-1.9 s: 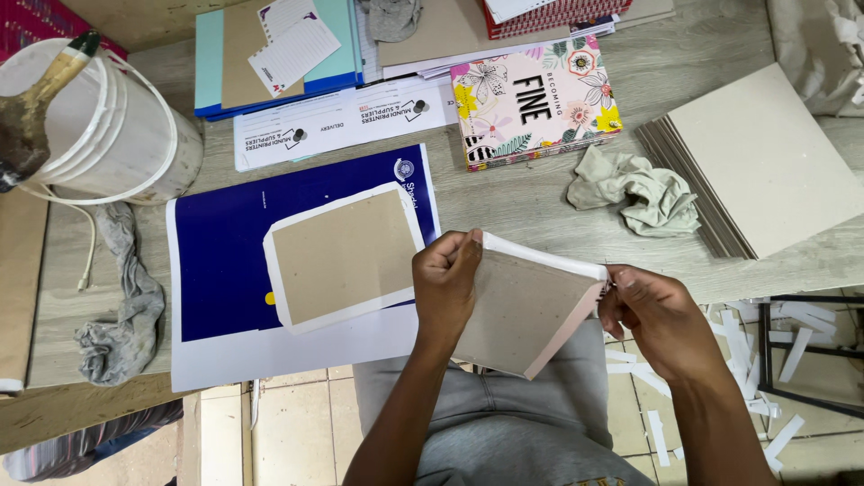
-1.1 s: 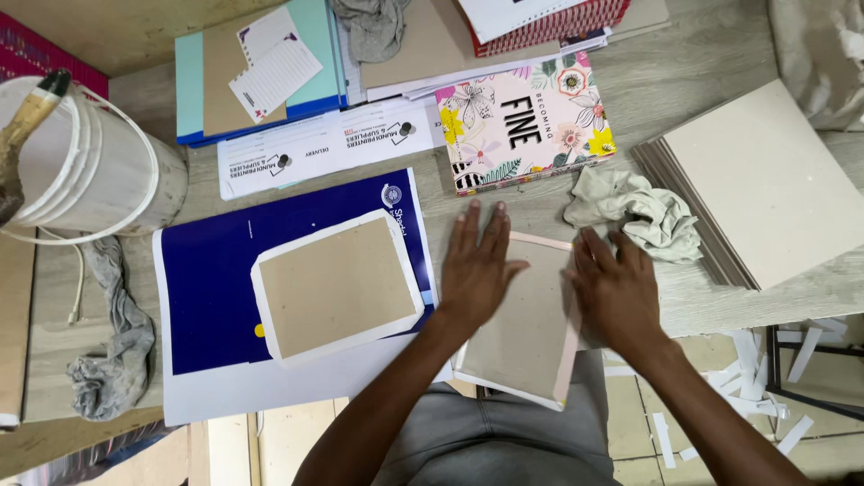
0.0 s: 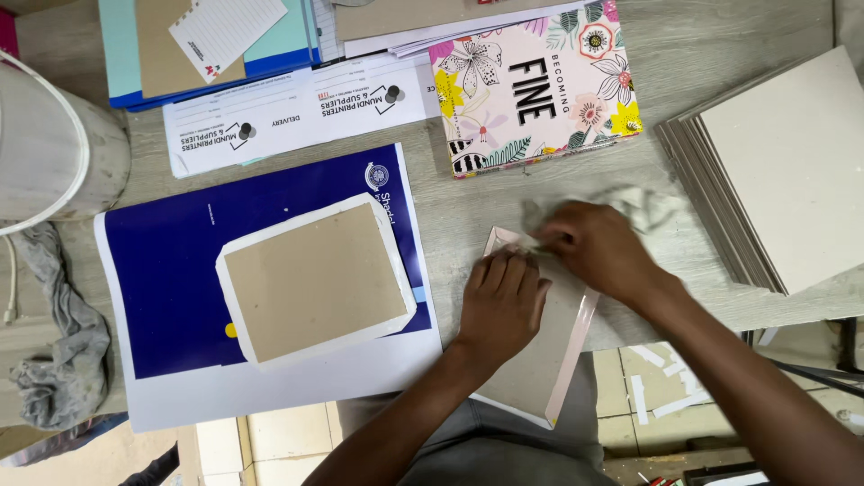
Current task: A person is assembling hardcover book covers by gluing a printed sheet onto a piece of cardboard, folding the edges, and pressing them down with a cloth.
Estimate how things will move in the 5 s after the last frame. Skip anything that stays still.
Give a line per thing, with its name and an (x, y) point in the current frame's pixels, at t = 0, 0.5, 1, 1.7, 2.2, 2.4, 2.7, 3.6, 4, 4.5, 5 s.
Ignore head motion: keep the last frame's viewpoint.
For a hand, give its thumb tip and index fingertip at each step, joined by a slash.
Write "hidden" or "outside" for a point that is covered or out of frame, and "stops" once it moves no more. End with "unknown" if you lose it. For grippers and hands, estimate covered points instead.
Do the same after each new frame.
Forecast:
pink-edged cardboard cover: (527, 328) (529, 332) (529, 328) (535, 334) (549, 327) (575, 321) (550, 374) (541, 437) (521, 438) (517, 370) (531, 352)
pale green cloth: (614, 213) (577, 212) (616, 229) (687, 245) stops
left hand: (549, 279)/(532, 270) (548, 279)/(532, 278) (547, 279)/(533, 275) (534, 278)/(532, 273) (562, 289)/(548, 259) (575, 316)/(575, 266) (528, 365)/(533, 371) (582, 381)/(551, 390) (534, 361)/(551, 361) (435, 285)/(442, 319) (434, 285)/(453, 285)
right hand: (544, 240)/(539, 240) (500, 229)/(504, 230) (536, 237)/(540, 243) (680, 292)/(689, 241) (584, 366)/(608, 400) (622, 362)/(634, 379) (634, 371)/(638, 365) (602, 373)/(600, 381) (569, 369)/(541, 352) (658, 350)/(615, 329) (638, 331)/(615, 312)

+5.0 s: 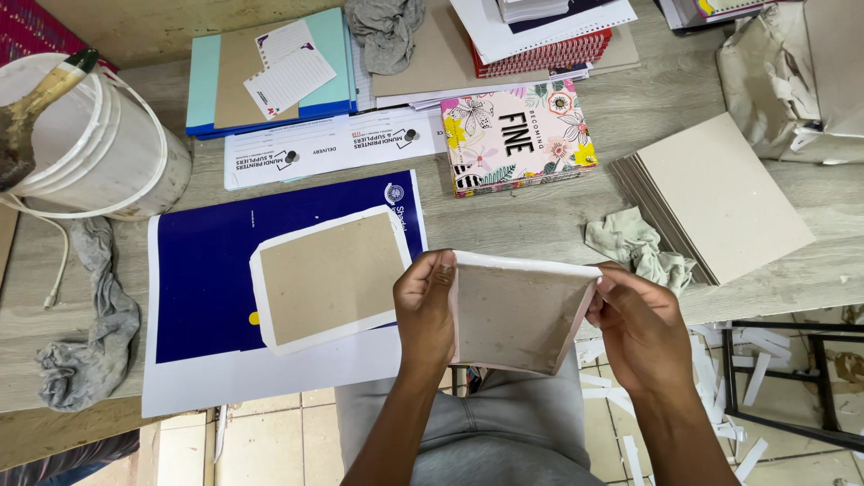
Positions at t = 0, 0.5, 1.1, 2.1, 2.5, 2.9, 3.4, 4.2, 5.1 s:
pink-edged cardboard cover: (518, 313) (519, 317) (508, 317) (513, 293) (519, 292) (513, 290) (512, 285) (512, 297) (513, 286)
pale green cloth: (639, 248) (639, 248) (639, 248) (639, 248) (565, 196) (594, 201) (528, 209) (619, 312) (608, 285)
left hand: (441, 258)/(456, 261) (438, 278)/(452, 278) (463, 252)/(475, 249) (510, 260)/(521, 233) (514, 254)/(516, 239) (514, 254)/(495, 222) (508, 244)/(496, 243) (510, 252)/(492, 232) (502, 231)/(486, 214)
right hand: (600, 292)/(582, 279) (601, 290)/(584, 272) (568, 262)/(559, 254) (589, 244)/(596, 227) (513, 226)/(508, 227) (547, 240)/(544, 245) (467, 230)/(462, 238) (560, 339)/(550, 345) (600, 271)/(590, 262)

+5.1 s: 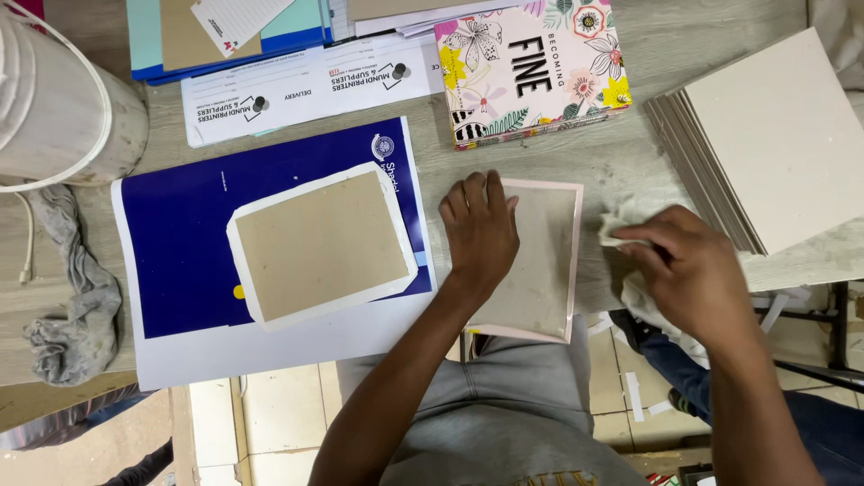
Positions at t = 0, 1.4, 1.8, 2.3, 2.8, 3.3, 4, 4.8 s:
pink-edged cardboard cover: (522, 259) (523, 251) (534, 259) (524, 233) (526, 228) (524, 230) (535, 226) (546, 247)
pale green cloth: (635, 263) (564, 391) (644, 327) (708, 282) (618, 264) (613, 277) (743, 304) (667, 226)
left hand: (510, 195)/(492, 175) (493, 191)/(495, 193) (501, 238)/(473, 230) (562, 248)/(530, 200) (568, 248)/(531, 200) (566, 248)/(529, 202) (478, 227)/(494, 188) (473, 175)/(478, 176)
right hand: (626, 246)/(614, 235) (560, 358)/(557, 374) (670, 276)/(664, 271) (771, 240)/(775, 247) (603, 254)/(598, 255) (597, 269)/(588, 273) (818, 306)/(805, 295) (729, 222)/(688, 235)

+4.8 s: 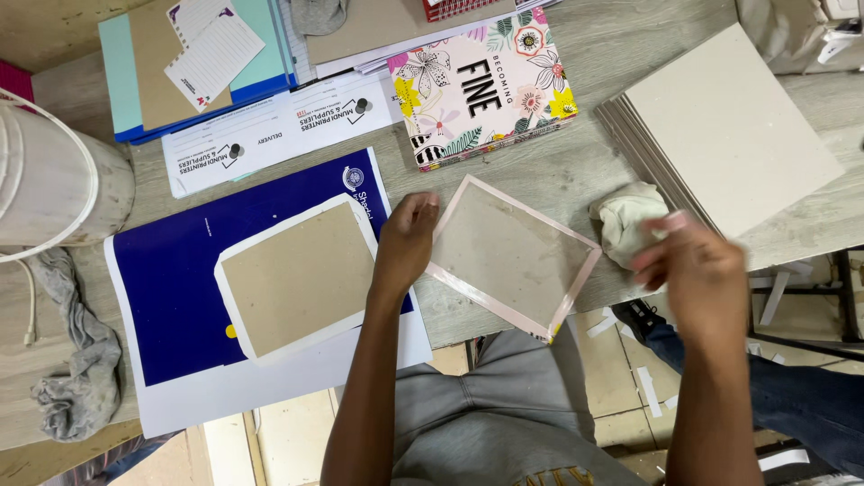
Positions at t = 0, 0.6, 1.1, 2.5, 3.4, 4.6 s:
pink-edged cardboard cover: (510, 258) (508, 277) (476, 93) (471, 110) (467, 114) (480, 121)
left hand: (431, 199)/(439, 198) (414, 246)/(438, 222) (386, 73)/(404, 102) (501, 196)/(436, 152) (498, 191)/(435, 150) (485, 232)/(437, 198)
right hand: (673, 215)/(640, 232) (603, 297)/(603, 250) (553, 53)/(567, 71) (505, 67)/(530, 40) (478, 70)/(497, 39) (554, 113)/(568, 102)

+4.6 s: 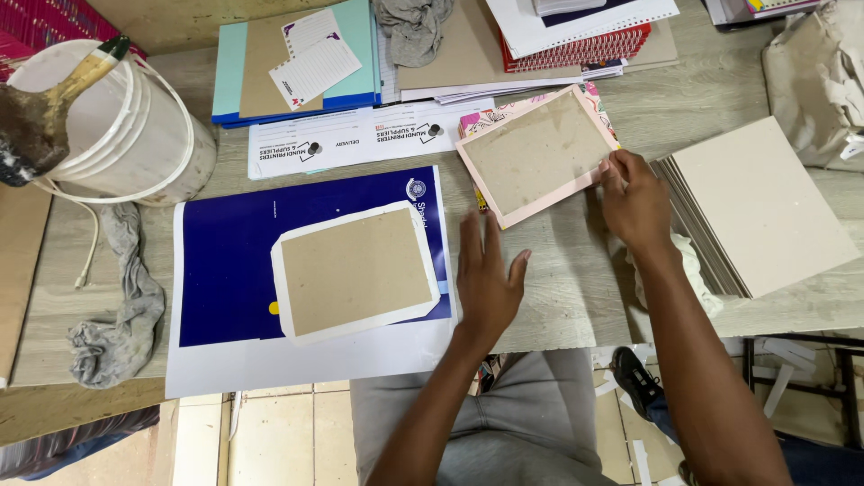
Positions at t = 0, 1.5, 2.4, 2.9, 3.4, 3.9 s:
pink-edged cardboard cover: (537, 157) (549, 140) stops
left hand: (527, 252)/(491, 213) (430, 319)/(525, 271) (292, 281)/(288, 275) (269, 307)/(255, 279) (276, 303)/(267, 291) (182, 191)/(159, 171)
right hand: (604, 161)/(616, 155) (464, 324)/(455, 299) (405, 271)/(424, 240) (418, 273)/(415, 239) (420, 267)/(422, 243) (415, 264)/(443, 248)

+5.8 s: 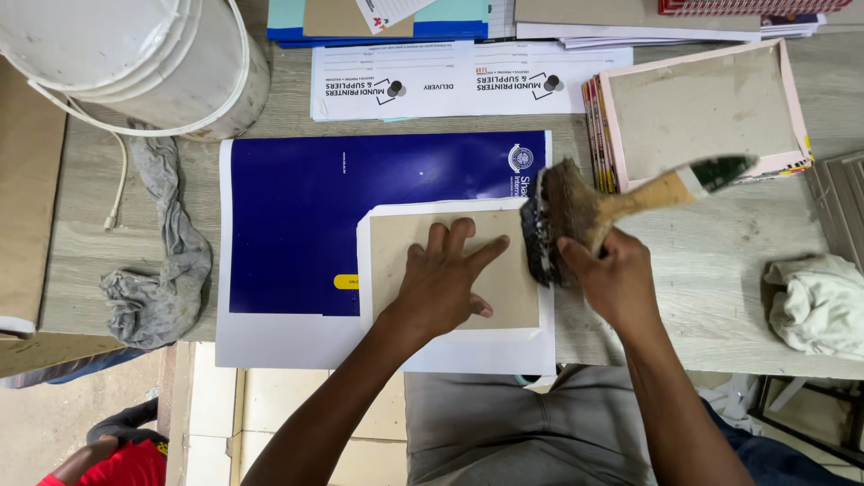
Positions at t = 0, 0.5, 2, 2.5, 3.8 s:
wide wooden glue brush: (607, 209) (617, 372) (390, 166) (523, 156) (423, 357)
left hand: (488, 307)/(502, 244) (485, 309)/(502, 242) (488, 316)/(502, 274) (486, 318)/(502, 277) (488, 312)/(467, 260)
right hand: (553, 243)/(560, 258) (564, 380)/(612, 428) (404, 194)/(392, 176) (525, 197)/(544, 186) (399, 330)/(368, 323)

